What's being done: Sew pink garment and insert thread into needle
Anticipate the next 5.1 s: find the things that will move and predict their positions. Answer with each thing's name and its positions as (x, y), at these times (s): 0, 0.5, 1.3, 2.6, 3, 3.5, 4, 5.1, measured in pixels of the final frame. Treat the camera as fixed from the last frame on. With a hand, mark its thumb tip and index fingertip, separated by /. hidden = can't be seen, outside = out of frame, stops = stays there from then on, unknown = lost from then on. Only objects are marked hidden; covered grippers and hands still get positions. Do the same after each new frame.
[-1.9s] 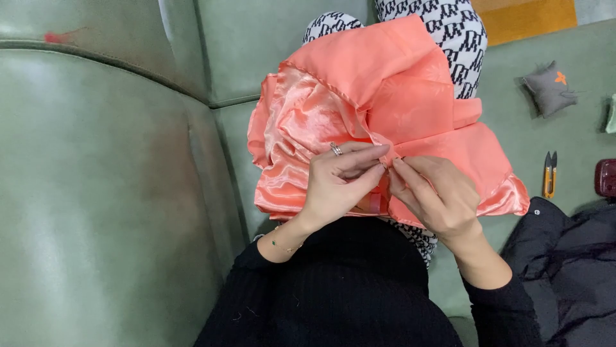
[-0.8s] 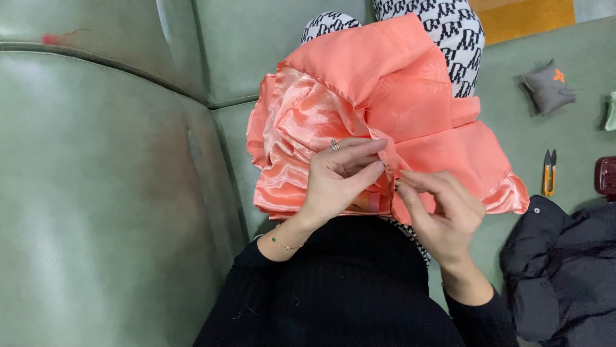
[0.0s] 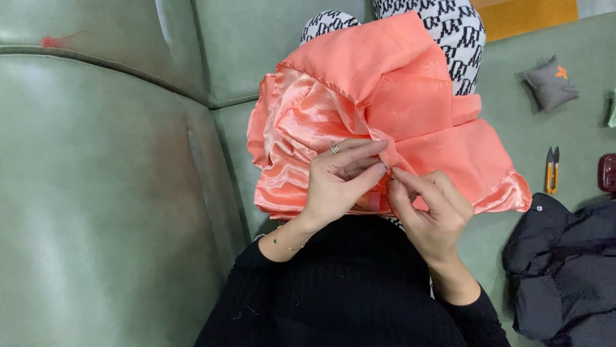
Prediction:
sewing needle with thread: (390, 171) (396, 176) (390, 170) (402, 174) (393, 171) (399, 174) hidden (397, 178)
left hand: (384, 168)/(382, 144) (383, 170)/(380, 144) (381, 167)/(376, 141) (387, 173)/(381, 143) (387, 172)/(380, 143) (392, 172)/(382, 137) (371, 154)/(366, 126) (389, 173)/(386, 150)
right hand: (401, 173)/(397, 170) (416, 172)/(404, 175) (401, 172)/(396, 168) (424, 171)/(409, 173) (410, 170)/(398, 169) (425, 176)/(408, 176) (425, 183)/(423, 186) (407, 180)/(404, 176)

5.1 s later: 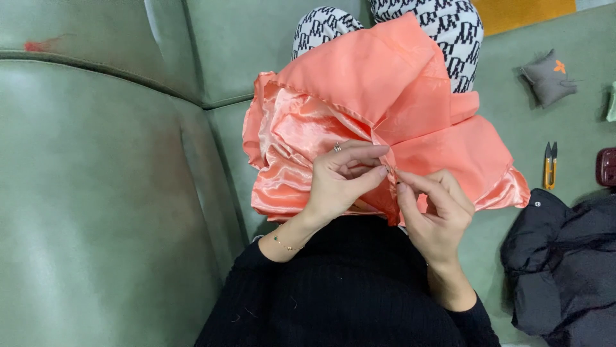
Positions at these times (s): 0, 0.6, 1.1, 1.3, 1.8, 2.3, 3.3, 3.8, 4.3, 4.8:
sewing needle with thread: (395, 175) (393, 176) (396, 179) (398, 182) (406, 200) (405, 203) (401, 203) (400, 202) (400, 202) (402, 189)
left hand: (386, 171)/(383, 147) (386, 172)/(383, 149) (387, 175)/(386, 150) (390, 180)/(389, 155) (397, 195)/(397, 172) (399, 200)/(401, 173) (397, 200)/(399, 169) (395, 199)/(395, 173) (393, 200)/(397, 168) (393, 185)/(394, 160)
right hand: (404, 177)/(401, 173) (398, 177)/(398, 173) (407, 181)/(404, 177) (410, 184)/(407, 182) (411, 200)/(415, 199) (414, 199)/(415, 204) (408, 202)/(411, 204) (397, 204)/(409, 202) (398, 199)/(409, 203) (401, 189)/(408, 188)

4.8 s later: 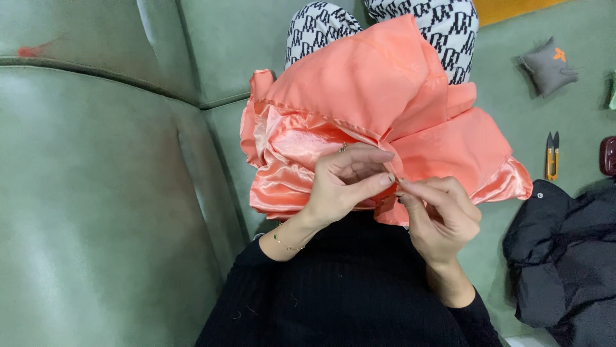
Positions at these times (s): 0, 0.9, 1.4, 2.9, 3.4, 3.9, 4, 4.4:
sewing needle with thread: (398, 184) (389, 183) (389, 185) (388, 175) (398, 181) (393, 187) stops
left hand: (389, 180)/(390, 154) (384, 180)/(384, 153) (385, 183)/(384, 155) (387, 156)/(383, 141) (392, 177)/(390, 156) (385, 182)/(385, 155) stops
right hand: (397, 184)/(404, 183) (399, 184)/(394, 184) (389, 189)/(392, 185) (398, 177)/(393, 172) (409, 187)/(407, 184) (404, 195)/(398, 188) (402, 195)/(398, 189) (398, 194)/(397, 189)

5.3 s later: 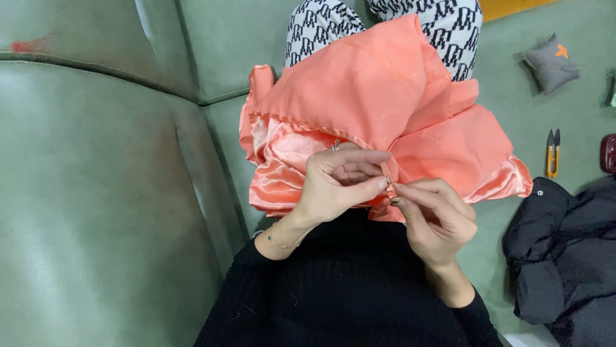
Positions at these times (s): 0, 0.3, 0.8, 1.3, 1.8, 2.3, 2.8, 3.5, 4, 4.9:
pink satin garment: (379, 122) (379, 123) (381, 123) (382, 123) (381, 124) (380, 124) (375, 126) (377, 126) (377, 125) (407, 151)
sewing needle with thread: (392, 186) (392, 186) (392, 185) (395, 184) (399, 176) (400, 162) (482, 106) (555, 88) (553, 102) outside
left hand: (387, 183)/(387, 154) (386, 184)/(385, 156) (386, 184)/(384, 161) (383, 190)/(385, 160) (392, 185)/(393, 159) (391, 169)/(394, 154) (395, 196)/(390, 137) (380, 187)/(389, 150) (391, 177)/(393, 173) (544, 228)/(541, 208)
right hand: (394, 189)/(396, 186) (393, 186)/(395, 186) (394, 187)/(397, 187) (398, 175)/(391, 188) (402, 163)/(403, 173) (404, 156)/(411, 153) (496, 96)/(493, 100) (615, 61)/(611, 49) (599, 82)/(582, 88) (593, 304)/(594, 282)

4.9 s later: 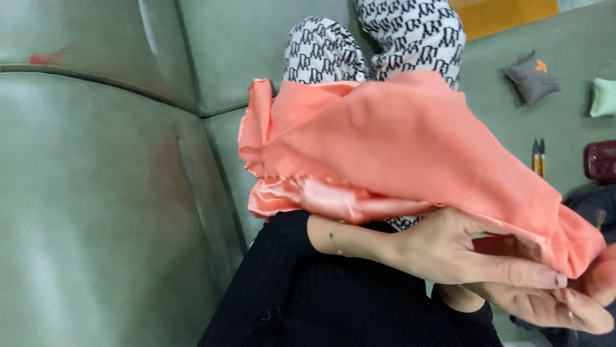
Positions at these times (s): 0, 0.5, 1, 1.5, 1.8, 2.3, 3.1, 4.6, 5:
pink satin garment: (399, 154) (377, 137) stops
sewing needle with thread: (599, 220) (431, 203) (446, 194) (420, 185) (421, 185) (423, 188) (416, 188) (420, 188) (419, 177)
left hand: (526, 222)/(523, 205) (411, 150)/(407, 148) (405, 161)/(399, 165) (414, 173)/(415, 153) (411, 176)/(412, 158) (411, 179)/(414, 157) (409, 181)/(410, 162) (409, 188)/(410, 154) (409, 182)/(398, 134)
right hand: (569, 286)/(571, 269) (427, 207)/(432, 210) (450, 192)/(457, 197) (424, 186)/(430, 180) (428, 189)/(428, 184) (433, 189)/(429, 184) (420, 193)/(424, 188) (419, 183)/(436, 186) (428, 168)/(432, 168)

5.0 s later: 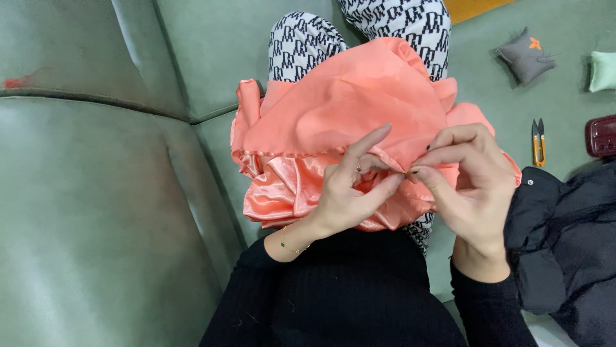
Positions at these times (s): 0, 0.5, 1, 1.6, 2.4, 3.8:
pink satin garment: (366, 133) (364, 134) (365, 135) (365, 131) (349, 127) (346, 125)
sewing needle with thread: (408, 173) (483, 108) (463, 87) hidden hidden hidden
left hand: (399, 177)/(384, 129) (401, 178)/(381, 121) (402, 176)/(384, 117) (373, 147)/(358, 110) (279, 109)/(220, 66) (403, 166)/(413, 169)
right hand: (417, 162)/(421, 162) (500, 96)/(510, 98) (484, 80)/(496, 85) (455, 152)/(484, 94) (397, 163)/(401, 144) (413, 164)/(415, 150)

